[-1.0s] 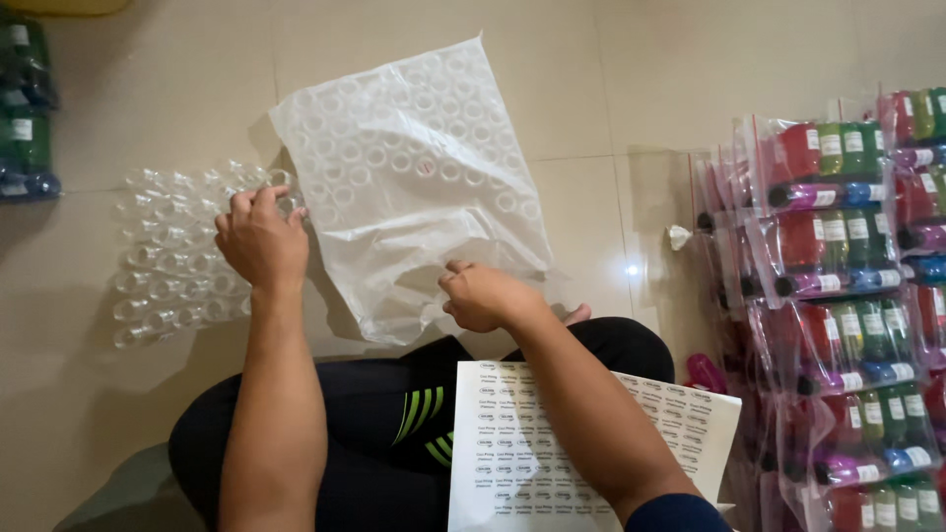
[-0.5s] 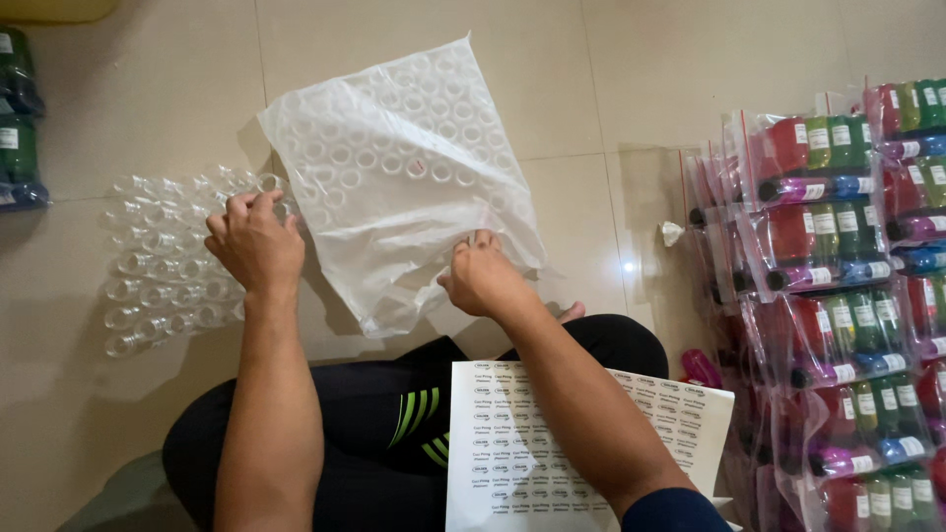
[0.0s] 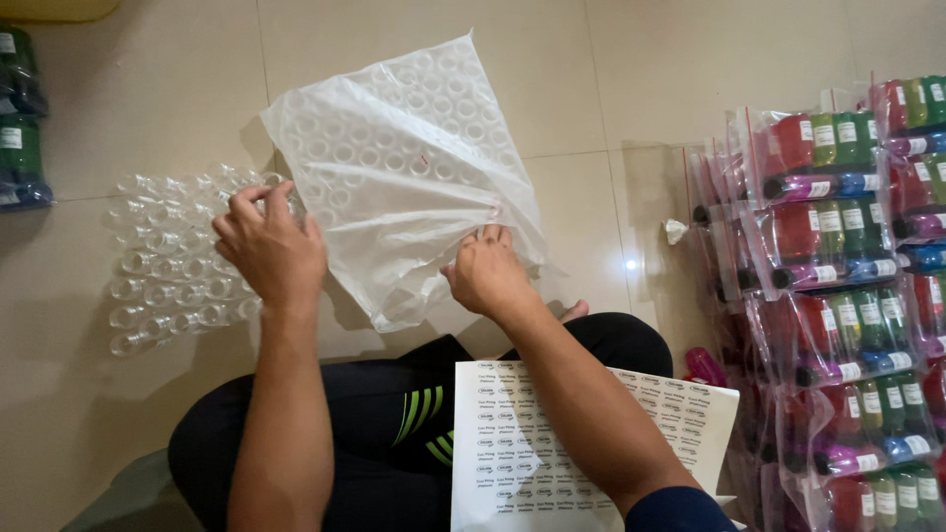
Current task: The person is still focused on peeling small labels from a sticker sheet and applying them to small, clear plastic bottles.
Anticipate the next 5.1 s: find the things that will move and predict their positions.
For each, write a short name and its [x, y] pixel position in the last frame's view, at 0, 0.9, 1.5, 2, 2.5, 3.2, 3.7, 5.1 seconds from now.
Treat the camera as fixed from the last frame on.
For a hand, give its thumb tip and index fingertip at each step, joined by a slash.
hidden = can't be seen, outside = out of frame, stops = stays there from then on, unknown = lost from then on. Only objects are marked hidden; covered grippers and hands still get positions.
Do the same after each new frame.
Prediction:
small clear plastic bottle: [494, 219] [429, 263] [465, 342] [460, 340] [461, 336] [422, 276] [407, 218] [401, 218]
white sticker sheet: [585, 452] [585, 452] [554, 438] [565, 423] [574, 421] [593, 436] stops
small white printed label: hidden hidden hidden hidden hidden [474, 208] [451, 218] [427, 232]
left hand: [306, 222]/[292, 191] [446, 267]/[448, 217] [500, 367]/[500, 363] [502, 369]/[504, 363] [507, 361]/[509, 357] [437, 289]/[403, 235] [402, 237]/[385, 186] [405, 251]/[391, 203]
right hand: [450, 272]/[479, 251] [446, 234]/[447, 251] [636, 222]/[607, 235] [534, 359]/[533, 342] [531, 341]/[533, 343] [480, 169]/[485, 166] [450, 215]/[454, 200] [434, 228]/[454, 205]

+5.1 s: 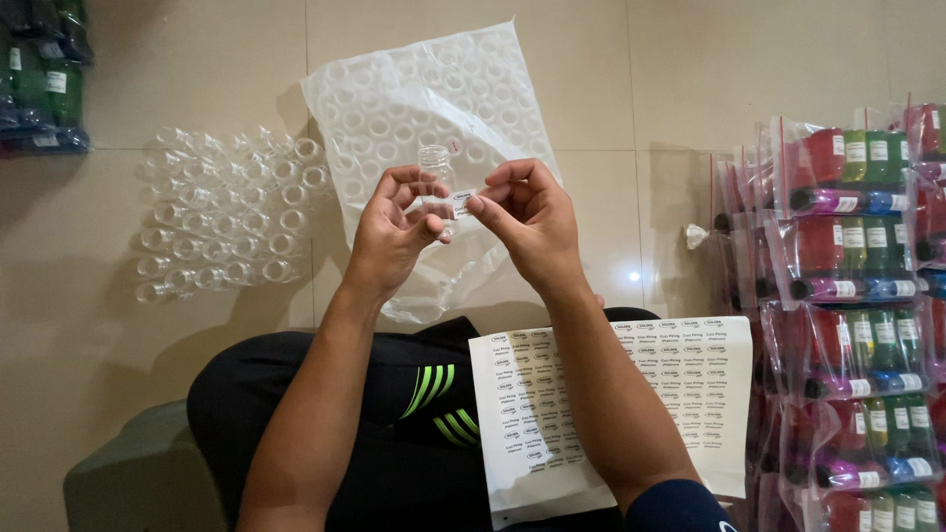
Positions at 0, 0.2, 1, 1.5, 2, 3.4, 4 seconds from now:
small clear plastic bottle: [436, 189] [439, 190] [444, 190] [444, 192] [445, 192] [300, 213] [321, 204]
left hand: [439, 221]/[426, 175] [437, 219]/[430, 175] [434, 214]/[442, 176] [436, 211]/[444, 177] [436, 212]/[444, 178] [320, 220]/[306, 199] [328, 218]/[325, 197]
right hand: [470, 201]/[491, 180] [469, 201]/[491, 182] [469, 202]/[494, 188] [466, 204]/[494, 192] [463, 205]/[497, 187] [454, 258]/[454, 251] [472, 238]/[485, 231]

